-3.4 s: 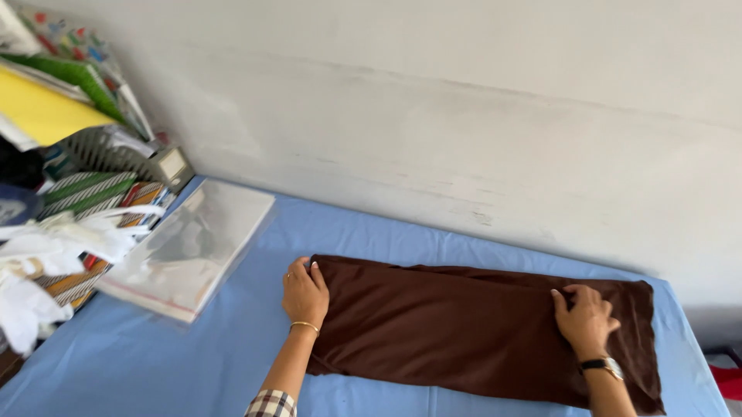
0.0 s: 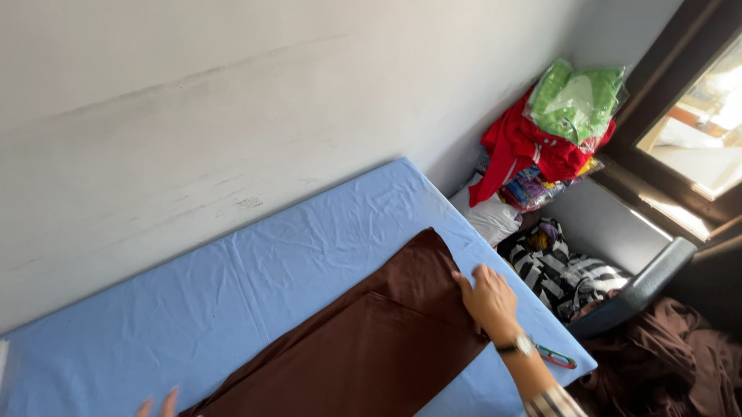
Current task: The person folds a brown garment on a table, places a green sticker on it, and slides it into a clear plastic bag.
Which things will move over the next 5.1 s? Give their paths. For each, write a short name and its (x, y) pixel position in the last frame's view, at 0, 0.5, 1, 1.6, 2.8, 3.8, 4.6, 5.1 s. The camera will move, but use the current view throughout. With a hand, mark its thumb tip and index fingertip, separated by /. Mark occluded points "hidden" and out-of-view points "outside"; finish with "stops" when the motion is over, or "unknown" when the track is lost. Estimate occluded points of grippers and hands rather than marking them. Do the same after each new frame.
brown garment with green emblem: (365, 353) (372, 344) (380, 337) (371, 344) (349, 369) (301, 405) outside outside
right hand: (453, 281)/(475, 285) (444, 263)/(456, 264) (466, 323)/(489, 330) (465, 344)/(465, 335) (426, 363)/(430, 320) (428, 344)/(440, 338) outside outside

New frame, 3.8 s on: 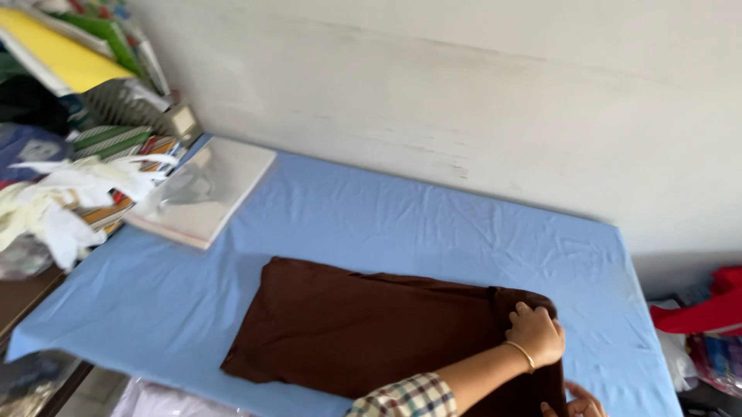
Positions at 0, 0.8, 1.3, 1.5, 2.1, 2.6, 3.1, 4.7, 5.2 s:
brown garment with green emblem: (394, 336) (317, 322) (307, 319) (301, 318) (309, 318) (406, 287) (400, 340) (392, 344) (395, 343)
left hand: (551, 326)/(538, 323) (245, 258)/(261, 258) (253, 258)/(252, 248) (278, 255)/(264, 244) (276, 263)/(281, 251) (300, 251)/(333, 247) (302, 311)/(315, 297) unknown
right hand: (533, 387)/(550, 392) (233, 362)/(219, 334) (238, 343)/(234, 332) (350, 281)/(374, 262) (381, 282)/(387, 274) (456, 385)/(425, 366) outside (480, 336)/(485, 341) (482, 332)/(489, 351)

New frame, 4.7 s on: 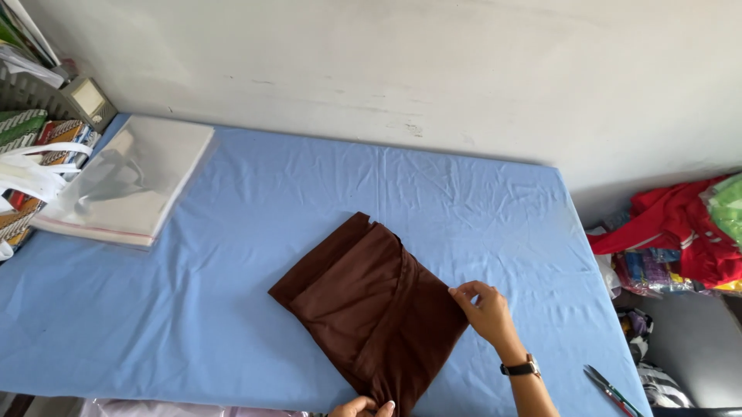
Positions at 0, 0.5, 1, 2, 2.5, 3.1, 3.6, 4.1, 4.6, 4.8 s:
right hand: (453, 290)/(457, 294) (454, 285)/(462, 302) (447, 293)/(455, 301) (457, 300)/(467, 297) (472, 309)/(480, 301) (466, 325)/(476, 315) (457, 376)/(455, 387) (447, 373)/(447, 314) (461, 375)/(455, 317) (470, 355)/(450, 335)

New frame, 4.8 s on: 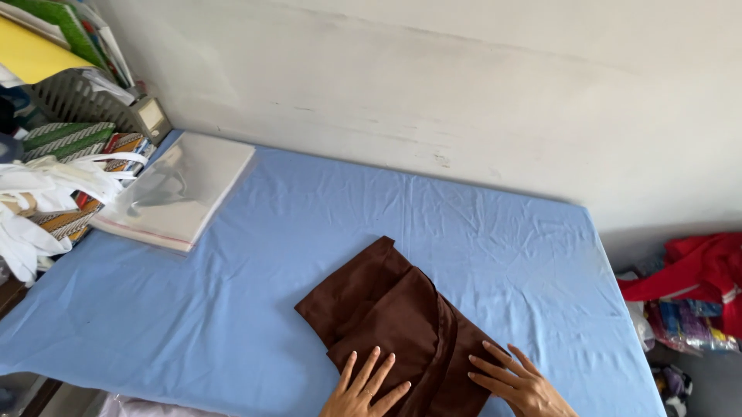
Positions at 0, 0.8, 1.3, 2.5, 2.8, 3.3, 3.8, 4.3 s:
brown garment with green emblem: (397, 332) (383, 301) (371, 315) (404, 362) (397, 350) stops
left hand: outside/(409, 376) (357, 335)/(357, 336) (326, 319)/(288, 313) (357, 399)/(369, 388) (373, 330)/(379, 301) (353, 339)/(352, 304) (361, 409)/(372, 374) (358, 403)/(361, 388)
right hand: (489, 393)/(469, 369) (369, 246)/(374, 254) (363, 254)/(358, 233) (476, 399)/(463, 388) (434, 369)/(435, 329) (410, 401)/(426, 332) (466, 406)/(454, 378) (477, 402)/(462, 386)

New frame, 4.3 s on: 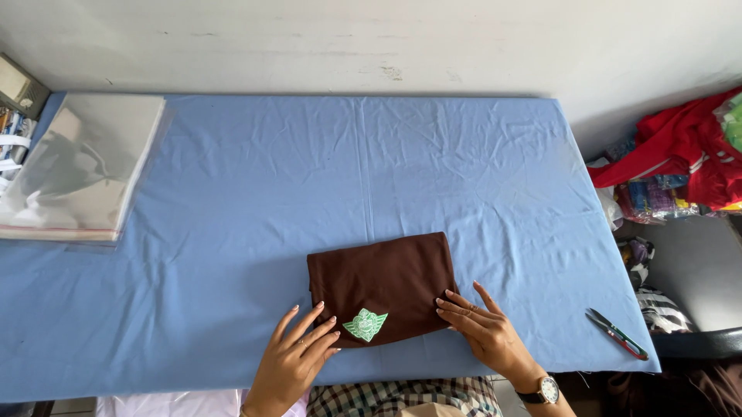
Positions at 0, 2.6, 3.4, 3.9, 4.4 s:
brown garment with green emblem: (381, 288) (381, 288) (381, 288) (381, 288) (413, 271)
clear plastic bag: hidden (100, 169) (94, 172) (111, 173) (256, 214)
left hand: (339, 349)/(338, 335) (88, 210)/(94, 216) (84, 211)/(76, 205) (172, 200)/(173, 198) (312, 267)/(300, 259)

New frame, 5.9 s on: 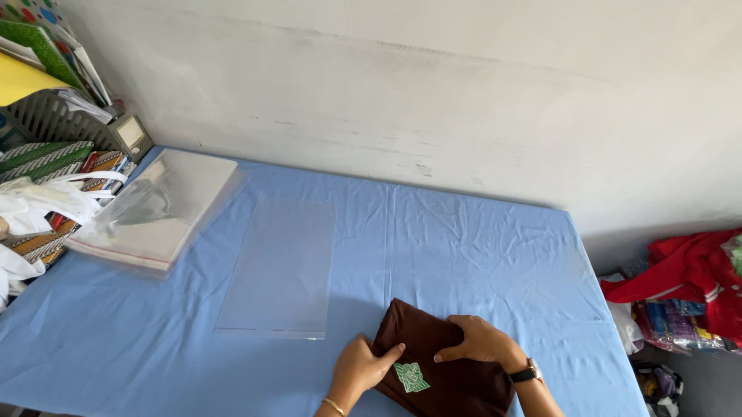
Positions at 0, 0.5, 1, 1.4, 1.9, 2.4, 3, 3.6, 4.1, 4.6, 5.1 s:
brown garment with green emblem: (441, 364) (439, 361) (447, 366) (469, 354) (474, 353) (475, 377) (418, 383) (401, 383) (411, 376) (416, 357) (422, 351)
clear plastic bag: (282, 269) (282, 269) (282, 269) (282, 269) (302, 266) (310, 286) (323, 292) (326, 298) (341, 280) (365, 279) (365, 296)
left hand: (402, 342)/(372, 360) (393, 345)/(381, 353) (400, 342)/(393, 339) (316, 337)/(314, 303) (325, 313)/(310, 319) (349, 324)/(357, 320) (371, 353)/(364, 334) (361, 329)/(371, 312) (387, 368)/(396, 333) (418, 403)/(418, 361) (368, 353)/(392, 343)
right hand: (435, 358)/(445, 333) (432, 364)/(437, 330) (421, 400)/(445, 345) (464, 366)/(468, 337) (491, 374)/(488, 363) (495, 409)/(498, 395) (437, 397)/(431, 381) (408, 393)/(401, 371) (402, 401)/(420, 360) (422, 393)/(434, 347) (422, 383)/(467, 328)

